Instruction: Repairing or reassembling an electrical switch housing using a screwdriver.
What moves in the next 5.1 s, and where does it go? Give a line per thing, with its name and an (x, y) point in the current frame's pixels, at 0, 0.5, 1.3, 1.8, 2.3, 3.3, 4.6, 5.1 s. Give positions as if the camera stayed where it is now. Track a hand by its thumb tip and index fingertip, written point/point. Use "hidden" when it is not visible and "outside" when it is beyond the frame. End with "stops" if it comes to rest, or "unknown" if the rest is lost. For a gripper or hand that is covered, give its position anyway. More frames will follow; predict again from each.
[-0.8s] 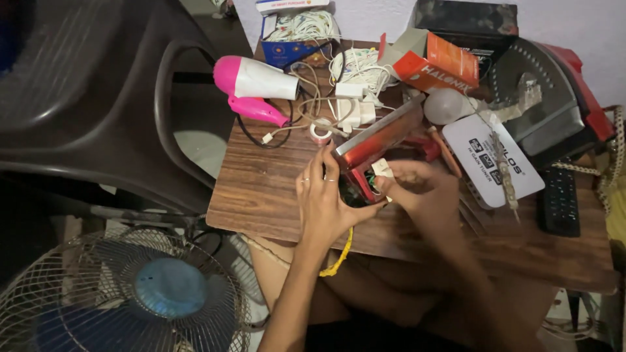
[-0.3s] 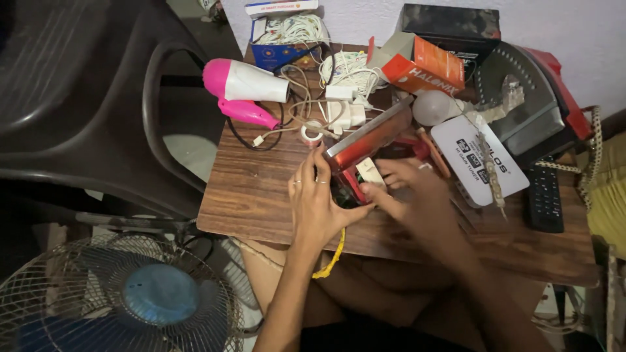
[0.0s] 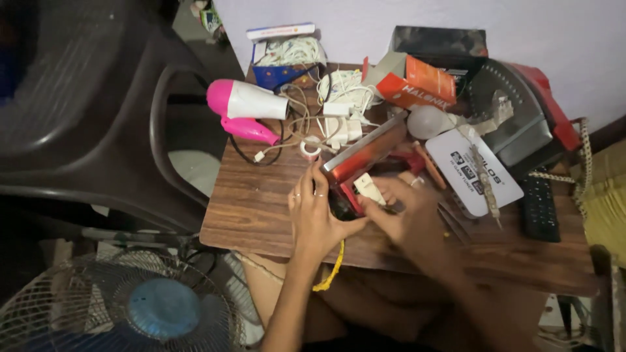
power cord with yellow tape: (336, 268) (336, 268) (336, 268) (338, 251) (332, 264) (329, 220) (329, 206) (329, 212)
left hand: (364, 217)/(319, 162) (365, 210)/(320, 159) (365, 214)/(317, 159) (348, 222)/(318, 191) (344, 213)/(337, 199) (338, 215)/(332, 201) (329, 210)/(330, 199) (334, 222)/(326, 207)
right hand: (363, 203)/(371, 181) (363, 203)/(369, 184) (368, 196)/(370, 182) (362, 193)/(366, 179) (363, 191)/(376, 176) (370, 186)/(380, 172) (374, 184)/(380, 171) (371, 186)/(378, 176)

